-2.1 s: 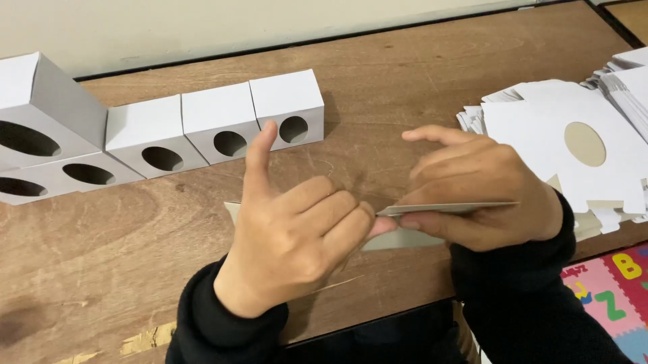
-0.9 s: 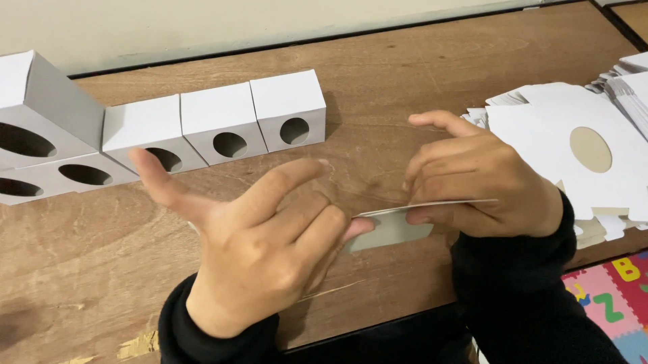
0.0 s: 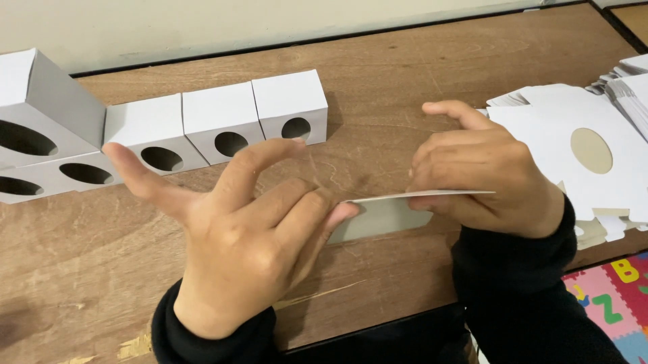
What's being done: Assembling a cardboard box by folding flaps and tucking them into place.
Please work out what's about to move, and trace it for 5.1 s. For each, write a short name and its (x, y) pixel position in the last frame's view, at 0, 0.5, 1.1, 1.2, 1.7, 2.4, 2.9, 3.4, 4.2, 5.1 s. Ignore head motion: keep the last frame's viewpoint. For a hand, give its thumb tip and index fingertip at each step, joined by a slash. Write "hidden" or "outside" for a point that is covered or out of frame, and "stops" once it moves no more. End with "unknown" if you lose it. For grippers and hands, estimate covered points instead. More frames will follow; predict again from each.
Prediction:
flat white cardboard box blank: (367, 214) (326, 160) (314, 149) (317, 157) (353, 196) (376, 199) (394, 191) (369, 203) (346, 168) (329, 136)
left hand: (361, 195)/(317, 211) (316, 164)/(295, 175) (304, 145)/(272, 177) (300, 139)/(273, 182) (349, 206)/(305, 187) (335, 189)/(282, 207) (307, 188)/(253, 223) (263, 158)/(223, 236) (273, 157)/(208, 119) (302, 136)/(313, 144)
right hand: (411, 199)/(427, 201) (411, 139)/(397, 159) (386, 131)/(384, 156) (382, 133)/(378, 153) (427, 183)/(444, 187) (474, 167)/(479, 173) (508, 130)/(526, 156) (478, 93)/(510, 160) (421, 167)/(423, 120) (409, 151)/(427, 118)

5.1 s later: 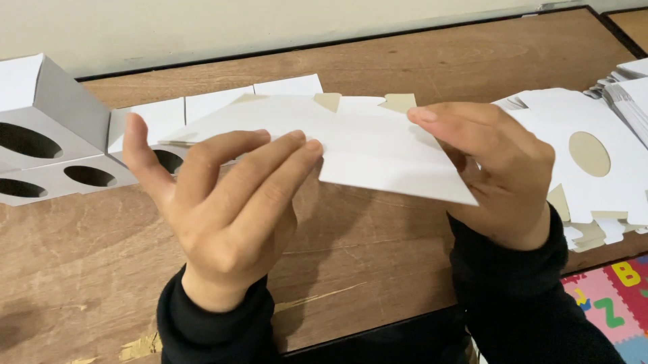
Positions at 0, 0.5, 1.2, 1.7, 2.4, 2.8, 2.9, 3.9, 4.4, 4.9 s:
flat white cardboard box blank: (329, 136) (340, 102) (300, 100) (297, 109) (311, 118) (294, 106) (292, 107) (265, 99) (279, 113) (292, 113)
left hand: (303, 136)/(314, 143) (383, 207)/(399, 177) (328, 144)/(332, 188) (338, 158)/(340, 124) (384, 175)/(377, 148) (366, 177)/(366, 169) (364, 176)/(366, 169) (348, 165)/(326, 148) (378, 178)/(379, 185) (395, 192)/(391, 181)
right hand: (408, 151)/(425, 118) (443, 177)/(436, 144) (384, 201)/(389, 168) (408, 176)/(408, 166) (395, 149)/(450, 109) (405, 176)/(417, 214) (402, 172)/(419, 215) (404, 167)/(404, 207) (411, 176)/(430, 220) (403, 204)/(418, 233)

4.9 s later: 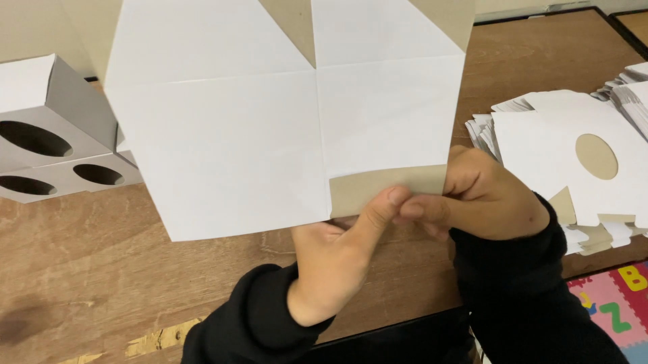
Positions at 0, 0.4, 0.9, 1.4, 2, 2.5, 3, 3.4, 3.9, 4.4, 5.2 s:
flat white cardboard box blank: (299, 113) (319, 113) (341, 108) (327, 110) (315, 114) (320, 120) (293, 141) (256, 232) (305, 268) (310, 254) (292, 250)
left hand: (399, 192)/(396, 181) (410, 196)/(426, 186) (413, 204)/(425, 197) (399, 204)/(397, 248) (385, 193)/(385, 253) (390, 199)/(391, 259) (387, 213)/(392, 259) (355, 254)/(354, 300) (370, 308)/(374, 316) (363, 297)/(365, 314) (358, 273)/(354, 305)
right hand: (407, 204)/(422, 232) (422, 187)/(456, 221) (433, 205)/(448, 233) (451, 221)/(425, 212) (405, 201)/(418, 218) (412, 207)/(420, 222) (421, 217)/(435, 249) (356, 267)/(350, 289) (386, 309)/(370, 303) (372, 299)/(389, 318) (363, 271)/(388, 304)

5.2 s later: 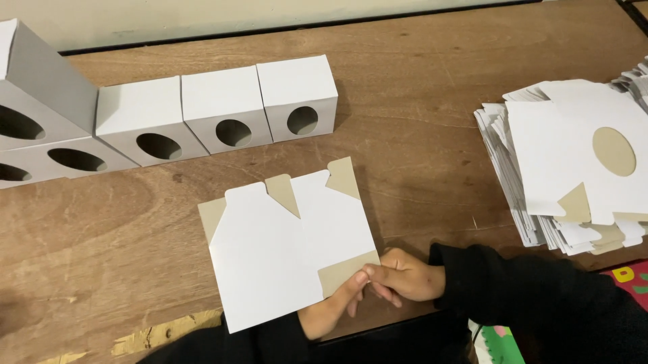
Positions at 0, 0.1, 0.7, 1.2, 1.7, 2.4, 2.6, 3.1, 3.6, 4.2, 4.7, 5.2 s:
flat white cardboard box blank: (292, 245) (291, 240) (299, 231) (304, 234) (292, 223) (289, 231) (297, 228) (305, 225) (305, 232) (298, 227) (293, 217) (307, 231)
left hand: (363, 272)/(357, 304) (361, 269)/(355, 301) (351, 270)/(350, 310) (348, 276)/(357, 305) (339, 256)/(350, 296) (352, 263)/(349, 300) (353, 266)/(350, 298) (353, 269)/(353, 299) (358, 272)/(362, 294) (342, 260)/(350, 295) (333, 253)/(339, 296) (356, 272)/(365, 292)
right hand: (367, 268)/(391, 302) (376, 257)/(390, 304) (373, 260)/(395, 299) (367, 278)/(366, 294) (369, 258)/(381, 284) (372, 256)/(369, 288) (368, 279)/(364, 291) (367, 278)/(367, 292) (368, 279)/(367, 291) (371, 264)/(375, 286) (378, 248)/(377, 277) (369, 275)/(367, 289)

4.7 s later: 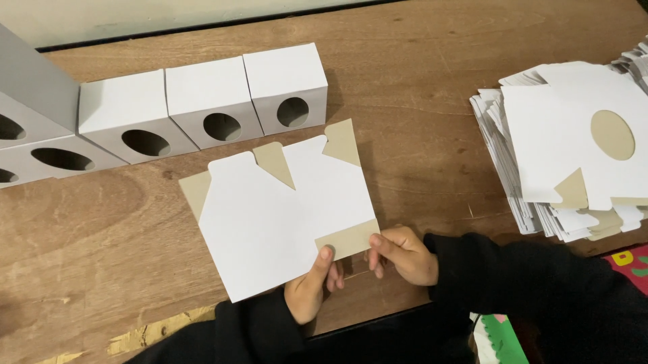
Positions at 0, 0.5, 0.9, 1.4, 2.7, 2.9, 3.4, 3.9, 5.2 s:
flat white cardboard box blank: (286, 211) (300, 225) (302, 222) (302, 219) (304, 220) (307, 218) (297, 214) (290, 210) (292, 210)
left hand: (327, 247)/(334, 289) (350, 265)/(360, 284) (354, 268)/(366, 274) (345, 260)/(345, 289) (343, 266)/(349, 294) (343, 258)/(349, 290) (340, 255)/(345, 294) (329, 247)/(339, 284) (342, 252)/(342, 282)
right hand: (373, 240)/(373, 270) (363, 268)/(362, 281) (364, 262)/(363, 278) (367, 259)/(363, 278) (357, 265)/(374, 285) (359, 263)/(354, 269) (366, 252)/(376, 276) (370, 238)/(378, 265) (368, 245)/(368, 264)

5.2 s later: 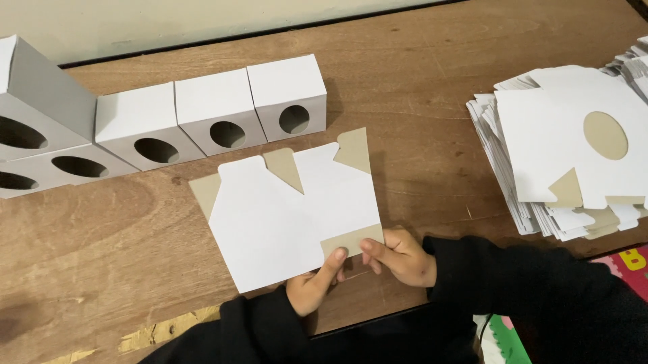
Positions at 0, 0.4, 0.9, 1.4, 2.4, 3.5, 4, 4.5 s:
flat white cardboard box blank: (294, 212) (294, 212) (305, 214) (307, 213) (325, 195) (312, 185) (310, 188) (318, 189)
left hand: (342, 252)/(342, 281) (344, 252)/(343, 283) (351, 256)/(348, 280) (353, 255)/(345, 283) (338, 246)/(335, 221) (326, 243)/(323, 229) (331, 237)/(325, 220) (333, 238)/(318, 214)
right hand: (366, 245)/(368, 264) (367, 240)/(369, 263) (370, 236)/(354, 245) (368, 234)/(353, 231) (365, 227)/(360, 218) (365, 230)/(392, 183) (364, 227)/(382, 191) (361, 228)/(390, 202)

